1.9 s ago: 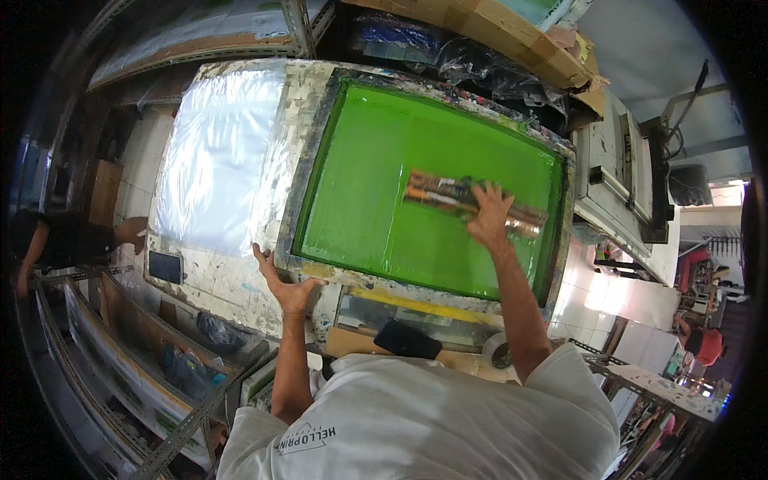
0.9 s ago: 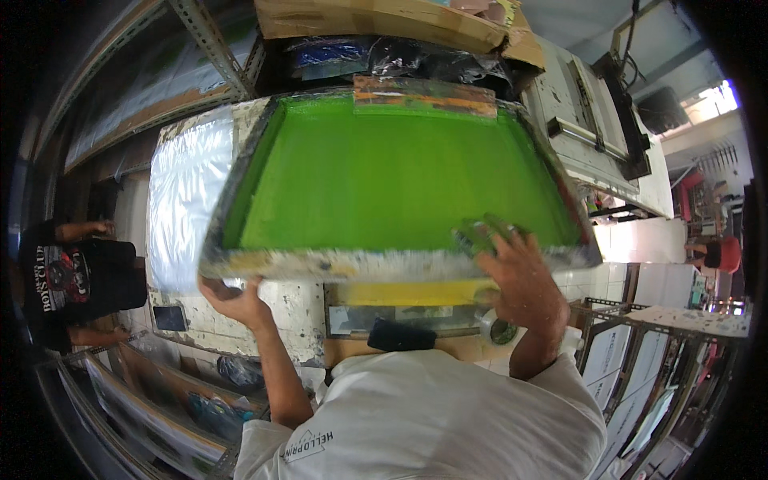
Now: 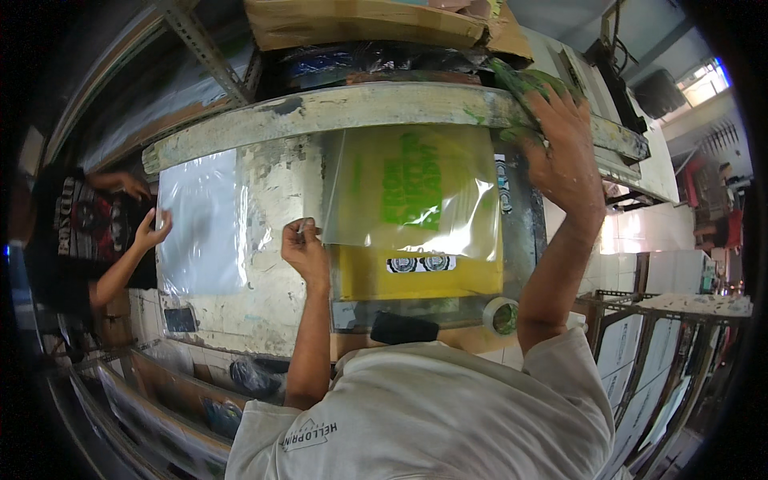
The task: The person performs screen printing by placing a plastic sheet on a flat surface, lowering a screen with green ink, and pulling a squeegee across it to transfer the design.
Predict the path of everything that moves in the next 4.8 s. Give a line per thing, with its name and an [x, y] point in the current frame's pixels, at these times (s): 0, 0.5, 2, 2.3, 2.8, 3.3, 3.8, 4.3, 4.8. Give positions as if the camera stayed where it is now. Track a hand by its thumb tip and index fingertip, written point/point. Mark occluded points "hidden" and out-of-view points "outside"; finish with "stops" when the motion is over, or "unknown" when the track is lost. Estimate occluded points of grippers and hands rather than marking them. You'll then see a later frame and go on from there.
green screen printing frame: [396, 103] [388, 103] [395, 110] [401, 111] [399, 112] [396, 109] [393, 110] [393, 111] [396, 120]
clear plastic sheet: [410, 194] [255, 236] hidden hidden hidden hidden hidden hidden hidden
clear plastic sheet: [204, 223] hidden [373, 206] [411, 198] [411, 200] [411, 199] [409, 197] [409, 197] [407, 206]
left hand: [309, 221]/[306, 224] [184, 289]/[175, 297] [407, 223]/[400, 187] [438, 230]/[439, 192] [443, 238]/[445, 200] [421, 247]/[417, 201] [421, 245]/[414, 199] [419, 246]/[414, 198] [413, 236]/[402, 191]
right hand: [528, 137]/[525, 89] [538, 137]/[539, 96] [531, 139]/[528, 92] [525, 136]/[520, 86] [523, 137]/[519, 89] [521, 137]/[523, 92] [524, 138]/[524, 90] [524, 138]/[525, 93] [518, 162]/[521, 119]

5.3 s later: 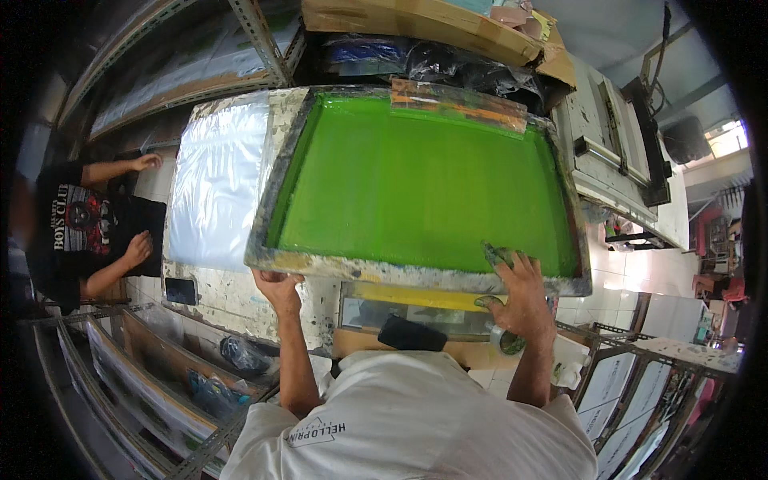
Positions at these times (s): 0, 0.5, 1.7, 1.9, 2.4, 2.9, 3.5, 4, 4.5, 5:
wooden squeegee: [458, 104] [453, 103] [451, 252] [450, 220] [451, 115] [469, 90] stops
green screen printing frame: [420, 186] [411, 186] [416, 189] [416, 189] [416, 189] [419, 184] [444, 113] [441, 106] [436, 105] [425, 102]
clear plastic sheet: hidden hidden hidden hidden hidden hidden [442, 202] [418, 196] [272, 200] [141, 211]
left hand: [300, 270]/[265, 246] [321, 282]/[279, 263] [323, 277]/[274, 259] [323, 279]/[272, 260] [318, 280]/[273, 263] [294, 269]/[245, 257] [360, 247]/[349, 240] [307, 213]/[304, 213] [190, 266]/[181, 275] [250, 245]/[245, 243]
right hand: [491, 290]/[498, 254] [461, 115]/[451, 90] [457, 266]/[449, 235] [457, 241]/[450, 207] [450, 130]/[450, 101] [490, 263]/[478, 217] [576, 176]/[580, 127] [575, 170]/[581, 121] [582, 174]/[590, 131] [582, 166]/[589, 127]

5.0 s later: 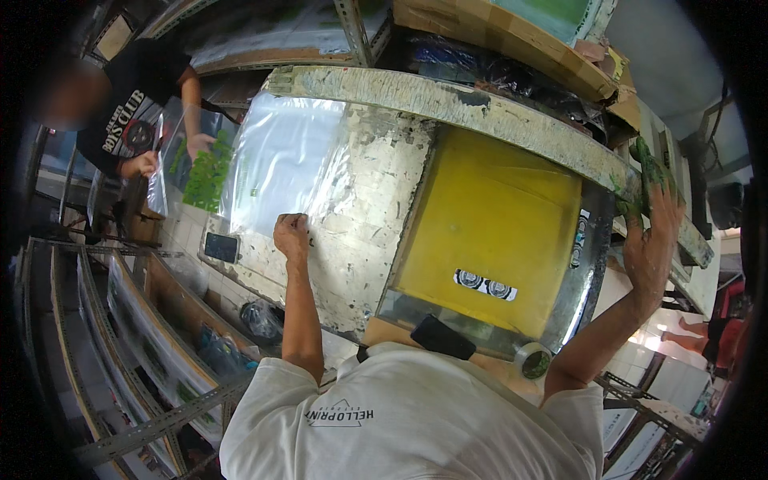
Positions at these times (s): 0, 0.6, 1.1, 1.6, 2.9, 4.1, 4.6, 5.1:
wooden squeegee: [551, 117] [551, 117] [551, 117] [551, 117] [551, 117] [529, 132] [511, 245] [502, 273]
green screen printing frame: [498, 118] [497, 114] [505, 128] [516, 131] [512, 133] [473, 197] stops
clear plastic sheet: [288, 168] [302, 169] [429, 197] [503, 217] [505, 221] hidden hidden hidden
left hand: [303, 218]/[298, 215] [368, 196]/[367, 182] [445, 240]/[455, 210] [506, 261]/[521, 232] [486, 266]/[503, 217] [370, 267]/[326, 242] [367, 266]/[328, 241] [372, 263]/[322, 237]
right hand: [637, 209]/[649, 174] [638, 210]/[652, 173] [630, 211]/[645, 172] [625, 212]/[643, 169] [620, 217]/[636, 180] [533, 137]/[528, 116] [514, 255]/[509, 240] [500, 285]/[502, 258]

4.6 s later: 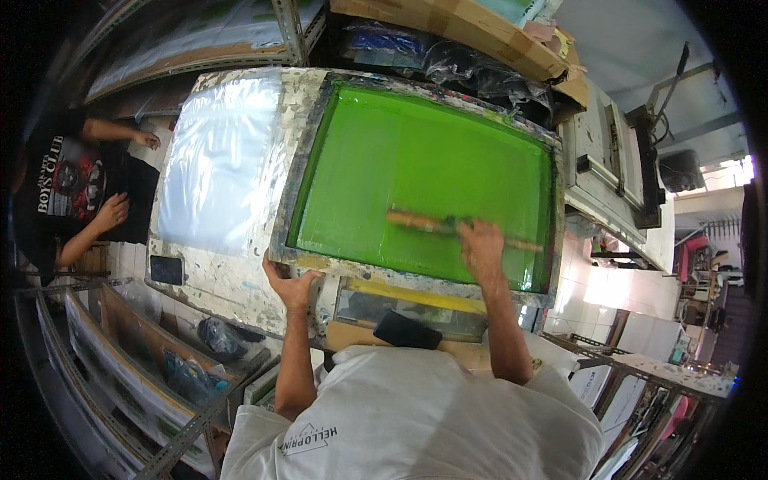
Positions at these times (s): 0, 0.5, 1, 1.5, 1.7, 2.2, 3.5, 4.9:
wooden squeegee: [466, 230] [460, 260] [468, 149] [477, 110] [504, 98] stops
green screen printing frame: [422, 186] [423, 187] [423, 187] [422, 186] [424, 187] [450, 113] [441, 93] [452, 109]
clear plastic sheet: hidden hidden hidden hidden hidden [471, 212] [235, 208] [54, 333]
clear plastic sheet: [221, 164] [221, 164] [221, 164] [221, 164] [221, 164] [221, 164] hidden [419, 199]
left hand: [318, 268]/[274, 247] [322, 265]/[268, 244] [321, 271]/[267, 247] [313, 269]/[267, 250] [308, 265]/[252, 248] [324, 201]/[298, 182] [207, 233]/[192, 233] [441, 235]/[450, 202]
right hand: [468, 239]/[462, 225] [457, 271]/[456, 244] [469, 165]/[472, 136] [468, 126]/[476, 91] [486, 225]/[487, 178] [589, 198]/[603, 156] [598, 185]/[611, 152] [588, 183]/[606, 145]

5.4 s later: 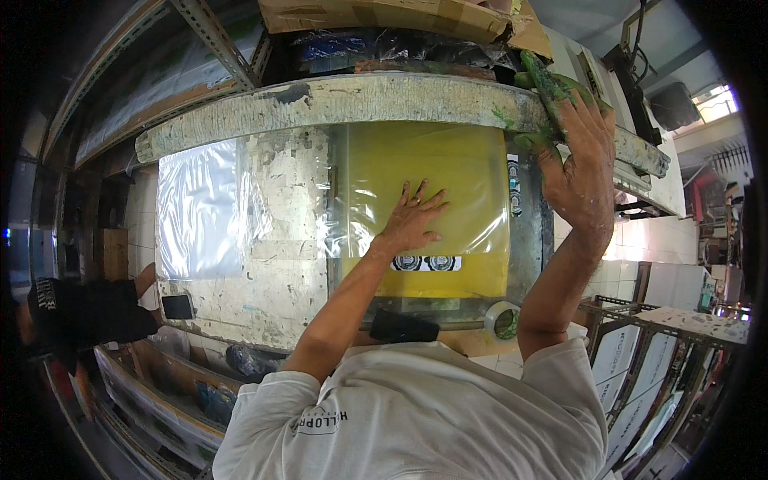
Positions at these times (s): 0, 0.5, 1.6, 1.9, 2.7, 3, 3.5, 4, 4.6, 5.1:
wooden squeegee: [426, 67] [426, 67] [426, 67] [426, 67] [417, 96] [424, 182] [425, 256] [424, 161] [419, 93] [421, 72]
green screen printing frame: [408, 97] [407, 101] [395, 134] [391, 185] [390, 181] [390, 181] [393, 179] [393, 179] [395, 181] [402, 130]
clear plastic sheet: [415, 192] [418, 193] [406, 227] stops
left hand: [438, 239]/[448, 204] [440, 242]/[451, 207] [372, 237]/[326, 197] [281, 274]/[246, 259] [298, 281]/[264, 268] [298, 280]/[263, 268] [304, 276]/[262, 267] [297, 282]/[264, 270] [291, 285]/[260, 275] [248, 218]/[200, 209]
right hand: [533, 137]/[546, 87] [534, 140]/[545, 93] [529, 206]/[535, 167] [479, 281]/[478, 242] [430, 106]/[415, 88] [443, 189]/[433, 178] [450, 257]/[439, 233] [440, 177]/[433, 147] [426, 113]/[420, 74] [515, 210]/[506, 166]

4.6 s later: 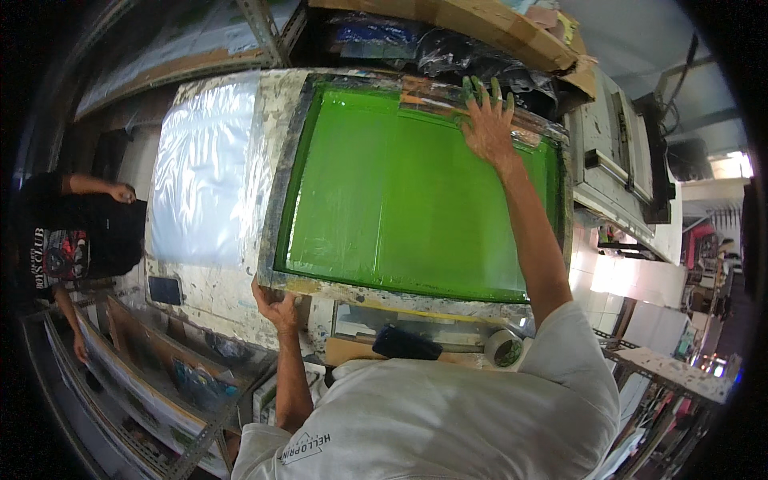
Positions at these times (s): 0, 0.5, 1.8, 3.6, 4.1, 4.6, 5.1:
wooden squeegee: [470, 110] [491, 97] stops
green screen printing frame: [418, 192] [434, 140] [446, 104] [436, 102] [445, 112] [448, 117] [450, 118]
clear plastic sheet: [449, 265] [449, 265] [421, 261] [50, 364] hidden hidden hidden
clear plastic sheet: [206, 172] [206, 172] [206, 172] [334, 213] [429, 212] [444, 213] [442, 214]
left hand: [293, 287]/[260, 272] [263, 220]/[206, 203] [278, 221]/[279, 218] [342, 234]/[329, 203] [441, 210]/[429, 174] [474, 246]/[468, 204] [475, 254]/[472, 212]
right hand: [465, 128]/[469, 87] [555, 264]/[561, 223] [592, 211]/[606, 158] [594, 213]/[608, 171] [591, 215]/[609, 166] stops

